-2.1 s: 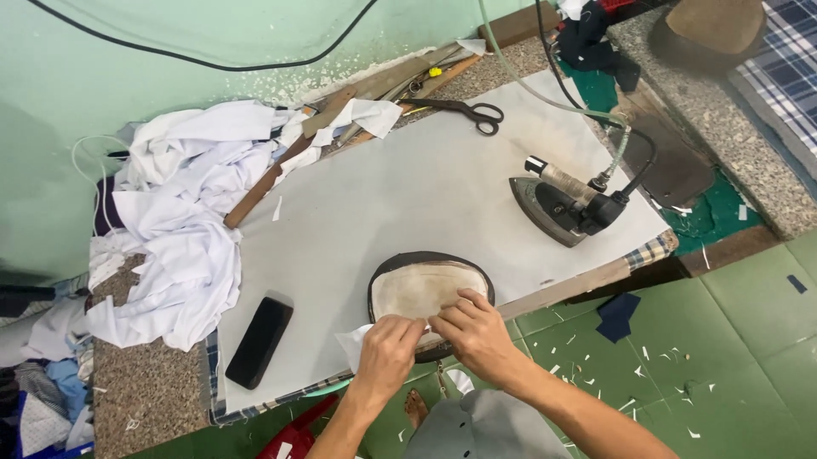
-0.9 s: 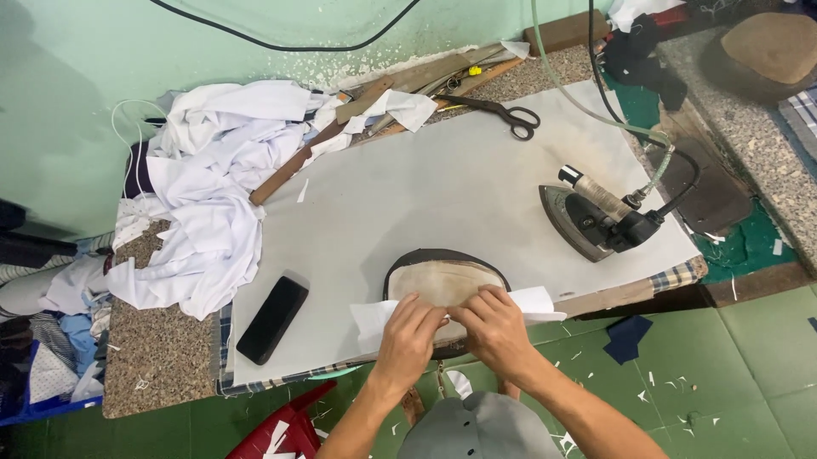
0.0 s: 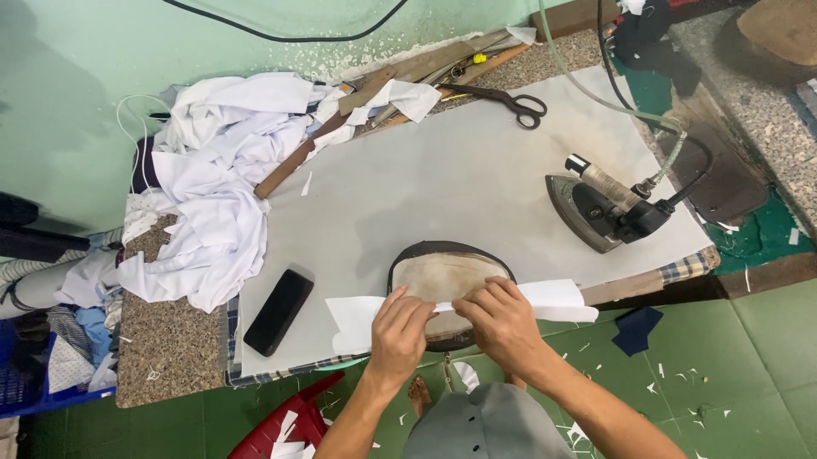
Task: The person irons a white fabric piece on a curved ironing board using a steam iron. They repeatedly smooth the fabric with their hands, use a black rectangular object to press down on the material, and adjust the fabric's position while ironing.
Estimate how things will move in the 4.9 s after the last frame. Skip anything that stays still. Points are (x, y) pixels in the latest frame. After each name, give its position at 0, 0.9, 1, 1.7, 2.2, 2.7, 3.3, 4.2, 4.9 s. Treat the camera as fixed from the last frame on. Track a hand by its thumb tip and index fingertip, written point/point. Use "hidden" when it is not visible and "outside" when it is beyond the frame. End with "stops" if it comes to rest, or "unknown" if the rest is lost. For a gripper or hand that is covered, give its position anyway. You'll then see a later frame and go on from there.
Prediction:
white fabric strip: (457, 307) (496, 310) (498, 310) (521, 310) (534, 306) (521, 302) (518, 302) (527, 277) (411, 258)
left hand: (423, 307)/(434, 307) (442, 305)/(446, 314) (446, 306)/(447, 309) (446, 308)/(449, 309) (443, 306)/(442, 305) (438, 307)/(439, 312) (439, 310)/(436, 310) (447, 276)/(444, 269) (439, 329)/(445, 310)
right hand: (473, 301)/(457, 306) (468, 304)/(456, 305) (480, 304)/(458, 305) (468, 306)/(459, 309) (477, 301)/(464, 302) (479, 302)/(458, 307) (464, 304)/(454, 309) (480, 275)/(477, 264) (587, 202)/(598, 176)

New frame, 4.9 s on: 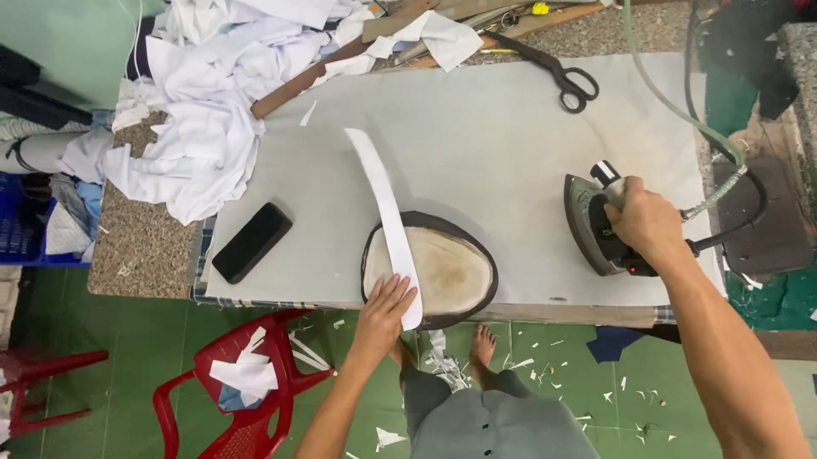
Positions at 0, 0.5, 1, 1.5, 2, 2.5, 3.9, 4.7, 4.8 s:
white fabric strip: (393, 227) (387, 225) (391, 225) (389, 226) (382, 223) (380, 226) (375, 220) (368, 212) (373, 210)
steam iron: (613, 227) (541, 231) (541, 230) (454, 263) (407, 244) (412, 256) (407, 251) (415, 251) (417, 249)
left hand: (405, 305)/(417, 287) (423, 326)/(417, 292) (419, 304)/(403, 238) (419, 305)/(394, 232) (418, 309)/(379, 240) (400, 310)/(359, 252) (397, 314)/(360, 256) (434, 306)/(379, 234) (432, 309)/(382, 237)
right hand: (606, 211)/(630, 185) (534, 220)/(550, 207) (522, 206)/(542, 189) (442, 244)/(463, 220) (396, 208)/(420, 217) (402, 218)/(427, 214) (398, 214)/(423, 222) (401, 215)/(424, 204) (402, 216)/(426, 202)

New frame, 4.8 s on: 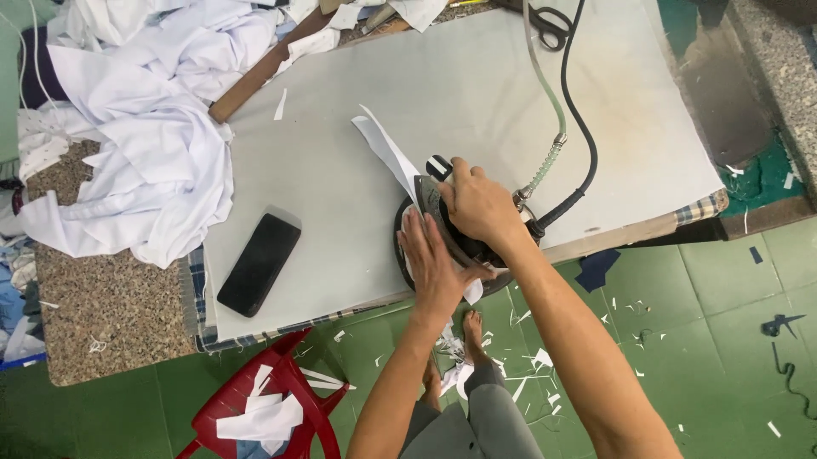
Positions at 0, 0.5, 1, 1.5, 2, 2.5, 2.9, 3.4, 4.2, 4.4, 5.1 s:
steam iron: (465, 217) (462, 222) (458, 222) (462, 224) (452, 211) (460, 231) (465, 245) (455, 221) (461, 226) stops
black rectangular phone-like slab: (259, 264) (259, 264) (259, 264) (259, 264) (259, 264) (259, 264) (259, 264) (259, 264) (293, 218) (321, 189) (327, 168)
left hand: (497, 273)/(425, 214) (452, 285)/(392, 248) (492, 278)/(406, 231) (452, 280)/(387, 241) (447, 284)/(386, 247) (438, 285)/(389, 247) (427, 276)/(389, 245) (447, 285)/(388, 247) (309, 241)/(294, 217) (336, 209)/(320, 184) (341, 187)/(322, 161)
right hand: (441, 186)/(455, 168) (433, 193)/(458, 196) (433, 201)/(457, 202) (437, 196)/(462, 199) (428, 179)/(453, 184) (437, 198)/(462, 202) (439, 217)/(466, 219) (431, 193)/(455, 196) (434, 203)/(467, 202) (434, 199)/(469, 198) (433, 195)/(467, 197)

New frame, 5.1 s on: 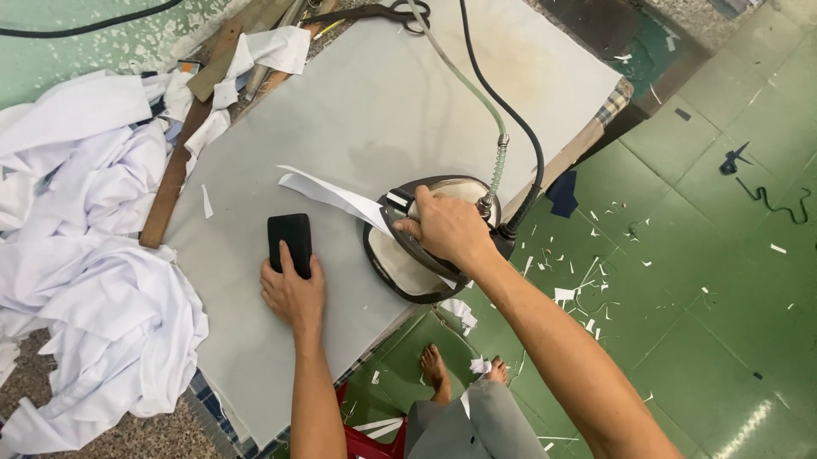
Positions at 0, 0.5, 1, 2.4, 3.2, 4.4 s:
steam iron: (434, 236) (436, 235) (435, 232) (466, 240) (523, 215) (497, 121)
black rectangular phone-like slab: (290, 250) (291, 247) (290, 247) (347, 337) (410, 231) (413, 235)
left hand: (311, 257)/(281, 244) (314, 255)/(282, 241) (312, 259)/(282, 245) (367, 332)/(337, 334) (433, 226)/(397, 215) (435, 226)/(402, 219)
right hand: (397, 227)/(426, 212) (411, 228)/(427, 210) (408, 223)/(423, 210) (457, 263)/(454, 243) (531, 242)/(520, 224) (495, 171)/(480, 157)

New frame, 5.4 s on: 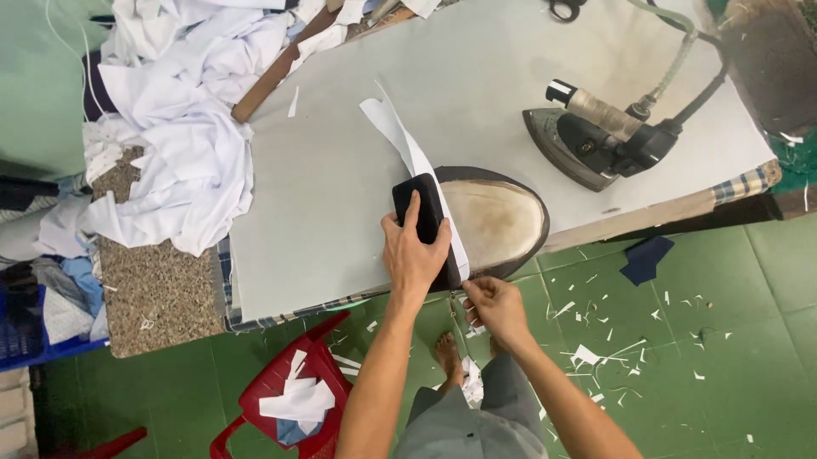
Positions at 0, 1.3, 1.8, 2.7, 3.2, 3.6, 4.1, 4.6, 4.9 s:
white fabric strip: (424, 176) (434, 184) (436, 190) (436, 201) (446, 208) (446, 208) (446, 210) (454, 221) (452, 226)
black rectangular phone-like slab: (425, 227) (445, 214) (447, 221) (445, 219) (420, 228) (343, 243) (347, 248) stops
left hand: (445, 224)/(412, 194) (467, 211)/(443, 186) (467, 217)/(444, 191) (466, 215)/(442, 190) (437, 217)/(408, 195) (379, 232)/(355, 216) (461, 249)/(417, 191) (481, 272)/(421, 225) (480, 281)/(436, 231)
right hand: (465, 282)/(469, 286) (477, 289)/(476, 298) (484, 290)/(492, 306) (500, 298)/(505, 293) (529, 232)/(522, 225) (545, 241)/(539, 235) (507, 347)/(504, 325) (464, 190)/(470, 186) (431, 179)/(443, 184)

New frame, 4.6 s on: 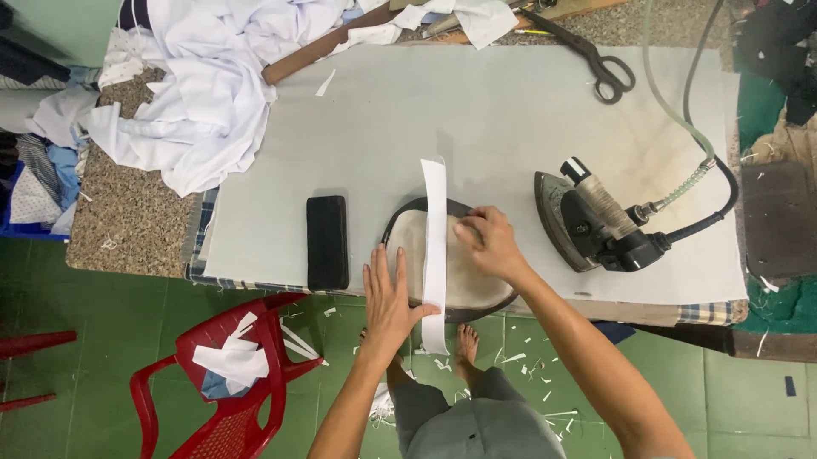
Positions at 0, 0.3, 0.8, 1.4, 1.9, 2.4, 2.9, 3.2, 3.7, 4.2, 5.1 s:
white fabric strip: (435, 255) (432, 258) (432, 254) (434, 255) (435, 254) (433, 262) (430, 263) (429, 261) (423, 265) stops
steam iron: (592, 222) (592, 222) (592, 222) (592, 222) (592, 222) (590, 224) (525, 253) (454, 255) (447, 263) (446, 266) (447, 282)
left hand: (443, 312)/(402, 248) (439, 319)/(415, 258) (439, 325)/(436, 260) (438, 304)/(431, 234) (435, 308)/(431, 233) (430, 307)/(430, 231) (432, 312)/(425, 226) (434, 313)/(418, 229) (428, 316)/(407, 231) (424, 313)/(390, 239) (421, 247)/(418, 203)
right hand: (454, 230)/(462, 226) (429, 207)/(438, 214) (428, 203)/(439, 208) (432, 198)/(442, 203) (479, 218)/(489, 192) (613, 249)/(614, 209) (516, 234)/(539, 209) (442, 227)/(470, 229) (444, 222)/(469, 236) (443, 224)/(470, 231) (443, 246)/(468, 257)

